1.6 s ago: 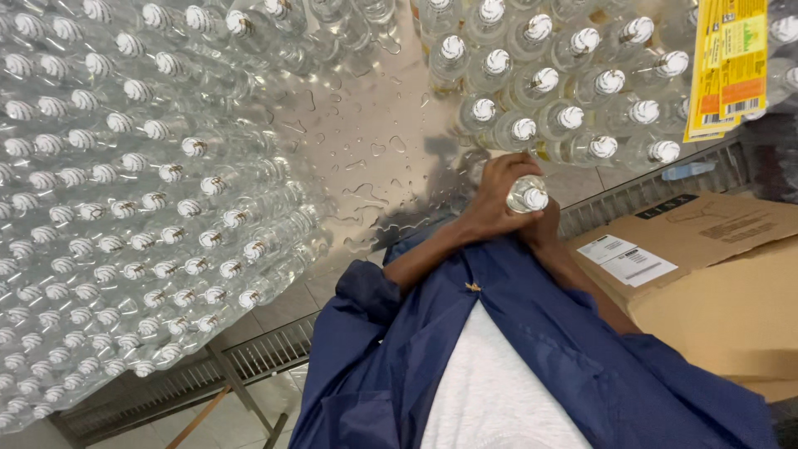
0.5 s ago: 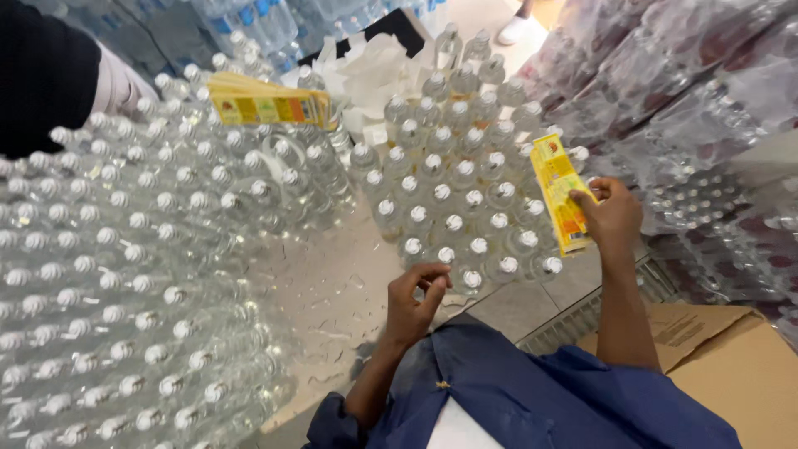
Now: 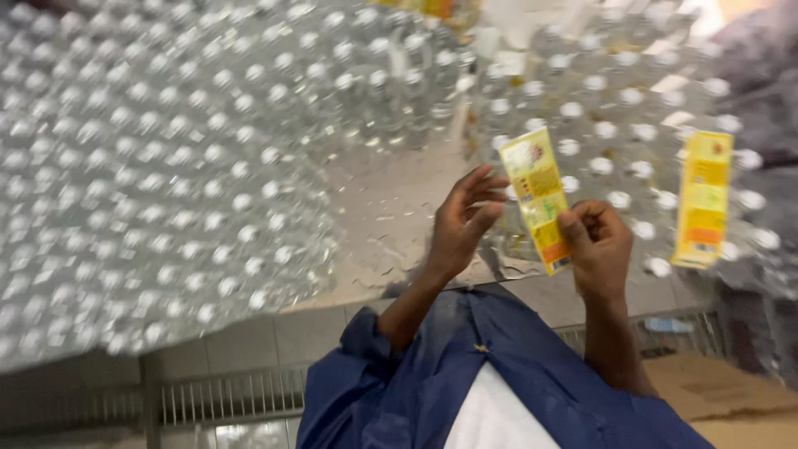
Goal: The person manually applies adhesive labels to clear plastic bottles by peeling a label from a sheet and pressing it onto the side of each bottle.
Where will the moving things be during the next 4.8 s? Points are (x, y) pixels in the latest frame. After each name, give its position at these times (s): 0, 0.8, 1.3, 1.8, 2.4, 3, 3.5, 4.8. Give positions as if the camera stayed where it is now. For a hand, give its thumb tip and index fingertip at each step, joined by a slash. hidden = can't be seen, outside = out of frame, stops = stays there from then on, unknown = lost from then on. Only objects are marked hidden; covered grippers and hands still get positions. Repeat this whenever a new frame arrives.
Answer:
yellow adhesive label: (537, 200) (420, 244) (439, 240) (446, 241) (437, 256) (427, 252) (440, 261) (465, 244)
left hand: (494, 205)/(485, 173) (422, 217)/(421, 218) (438, 217)/(438, 218) (444, 220)/(446, 224) (439, 229)/(439, 227) (398, 216)/(392, 217) (436, 227)/(428, 225) (465, 257)/(458, 231)
right hand: (568, 212)/(576, 215) (441, 210)/(450, 202) (451, 207)/(461, 202) (459, 209)/(468, 204) (472, 216)/(464, 202) (435, 245)/(434, 236) (452, 215)/(465, 209) (497, 218)/(503, 216)

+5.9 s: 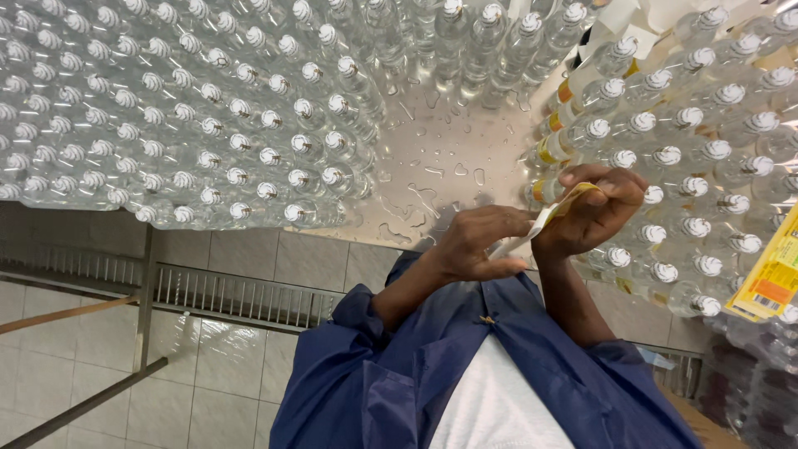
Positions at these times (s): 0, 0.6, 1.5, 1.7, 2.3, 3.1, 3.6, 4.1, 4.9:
clear plastic bottle with white cap: hidden hidden (424, 184) (461, 200) (492, 191) (490, 187) (489, 188) (486, 186) (481, 175)
yellow adhesive label: (567, 202) (516, 176) (538, 199) (535, 234) (520, 244) (516, 239) (516, 240) (509, 231) (509, 218)
left hand: (535, 255)/(539, 230) (482, 202)/(477, 196) (440, 210)/(424, 179) (445, 203)/(467, 183) (468, 200)/(487, 175) (463, 196)/(489, 171) (465, 198)/(488, 171) (458, 199)/(481, 169) (430, 173)/(478, 164)
right hand: (604, 199)/(609, 191) (505, 195)/(500, 183) (536, 207)/(540, 194) (539, 229)/(526, 225) (514, 244)/(514, 243) (511, 241)/(512, 236) (508, 241)/(510, 236) (489, 236)/(517, 212) (460, 254)/(450, 240)

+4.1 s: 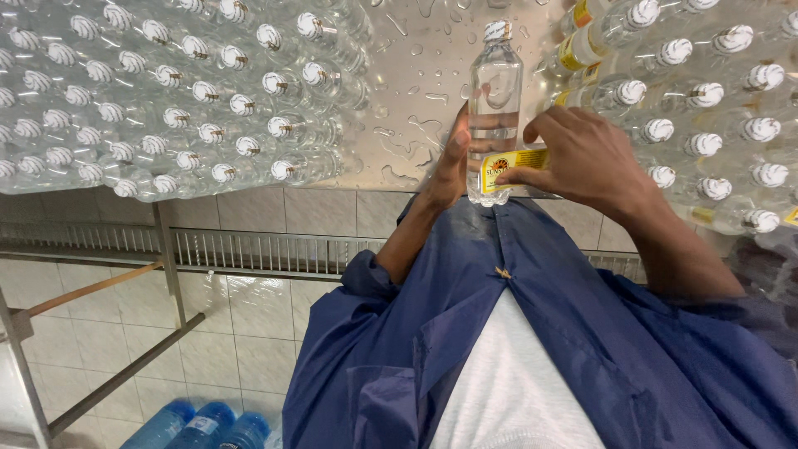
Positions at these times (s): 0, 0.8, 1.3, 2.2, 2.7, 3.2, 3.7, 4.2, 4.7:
clear plastic bottle with white cap: (494, 115) (488, 102) (488, 106) (391, 72) (420, 69) (481, 67) (536, 107) (576, 93) (528, 97)
yellow adhesive label: (524, 166) (522, 153) (552, 175) (458, 81) (479, 48) (496, 130) (513, 176) (553, 183) hidden
left hand: (461, 136)/(487, 93) (426, 107)/(484, 88) (489, 179)/(463, 85) (402, 74)/(374, 31) (444, 56)/(412, 39) (509, 36)/outside (577, 95)/(558, 23) (585, 111)/(608, 20) (552, 135)/(540, 72)
right hand: (500, 175)/(532, 141) (468, 200)/(456, 186) (532, 173)/(519, 135) unknown

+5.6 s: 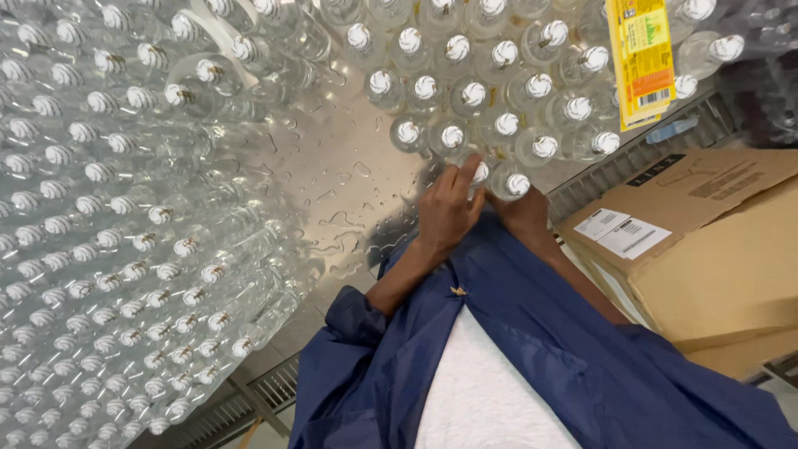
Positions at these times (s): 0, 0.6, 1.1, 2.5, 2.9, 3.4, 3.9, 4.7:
clear plastic bottle with white cap: (509, 182) (498, 165) stops
yellow adhesive label: (645, 47) (645, 47) (659, 2) (288, 325) (302, 334) (353, 330) (398, 285) (316, 313)
left hand: (483, 185)/(480, 153) (448, 195)/(431, 179) (431, 229)/(412, 199) (265, 324)/(262, 326) (274, 326)/(272, 327) (307, 293)/(288, 285) (356, 287)/(353, 270) (301, 313)/(289, 309)
right hand: (481, 184)/(505, 177) (505, 193)/(508, 197) (671, 5)/(681, 10) (280, 286)/(284, 277) (299, 285)/(302, 275) (324, 291)/(325, 290) (371, 235)/(378, 225) (323, 298)/(331, 280)

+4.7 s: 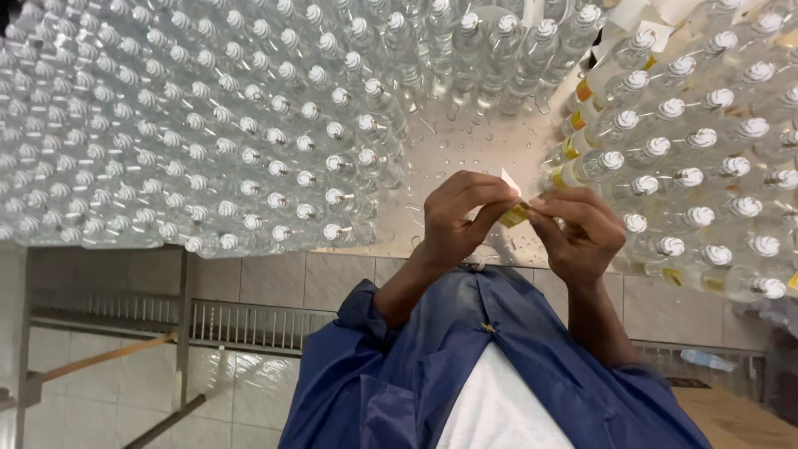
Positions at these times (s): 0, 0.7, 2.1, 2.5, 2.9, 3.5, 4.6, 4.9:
clear plastic bottle with white cap: hidden hidden hidden hidden hidden (421, 181) (491, 210) (489, 209)
yellow adhesive label: (514, 213) (479, 244) (489, 227) (515, 240) (512, 212) (545, 219) (516, 255) (514, 254)
left hand: (517, 201)/(515, 189) (492, 218)/(498, 217) (468, 183)/(465, 176) (508, 231)/(507, 208) (425, 188)/(407, 174) (446, 196)/(423, 179) (458, 218)/(480, 200) (456, 218)/(480, 198)
right hand: (521, 209)/(539, 200) (512, 207)/(521, 201) (532, 213)/(537, 187) (517, 251)/(539, 191) (507, 215)/(510, 206) (543, 221)/(551, 217) (505, 256)/(519, 260) (504, 254)/(518, 259)

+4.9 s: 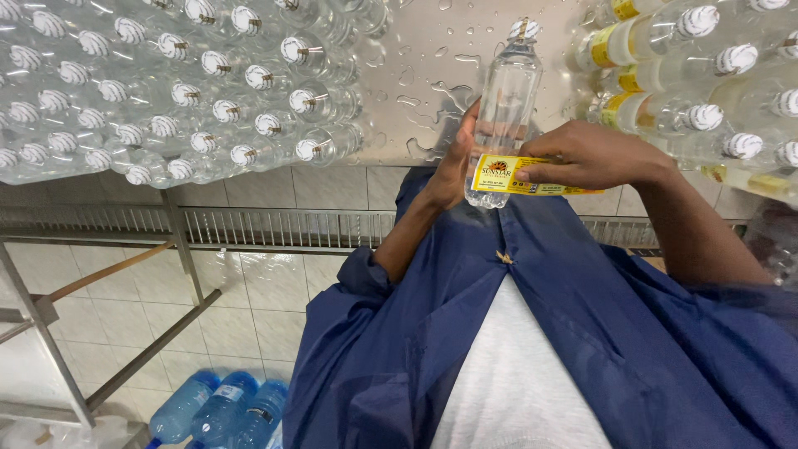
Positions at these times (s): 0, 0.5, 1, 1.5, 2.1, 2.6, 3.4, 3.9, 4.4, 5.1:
clear plastic bottle with white cap: (505, 116) (506, 116) (504, 115) (503, 111) (518, 110) (491, 95) (471, 82) (405, 93) (472, 171) (360, 207)
yellow adhesive label: (534, 176) (534, 175) (537, 174) (524, 168) (514, 170) (518, 141) (543, 166) (484, 115) (515, 100) (461, 167)
left hand: (463, 133)/(492, 98) (465, 133)/(492, 98) (468, 135)/(489, 97) (473, 140)/(480, 92) (495, 148)/(486, 84) (454, 106)/(470, 64) (468, 139)/(456, 82) (403, 121)/(410, 59) (481, 182)/(452, 120) (411, 228)/(312, 174)
right hand: (522, 178)/(537, 180) (523, 177)/(537, 179) (523, 174)/(533, 175) (503, 184)/(531, 160) (529, 110)/(529, 77) (479, 216)/(467, 188) (506, 130)/(507, 105) unknown

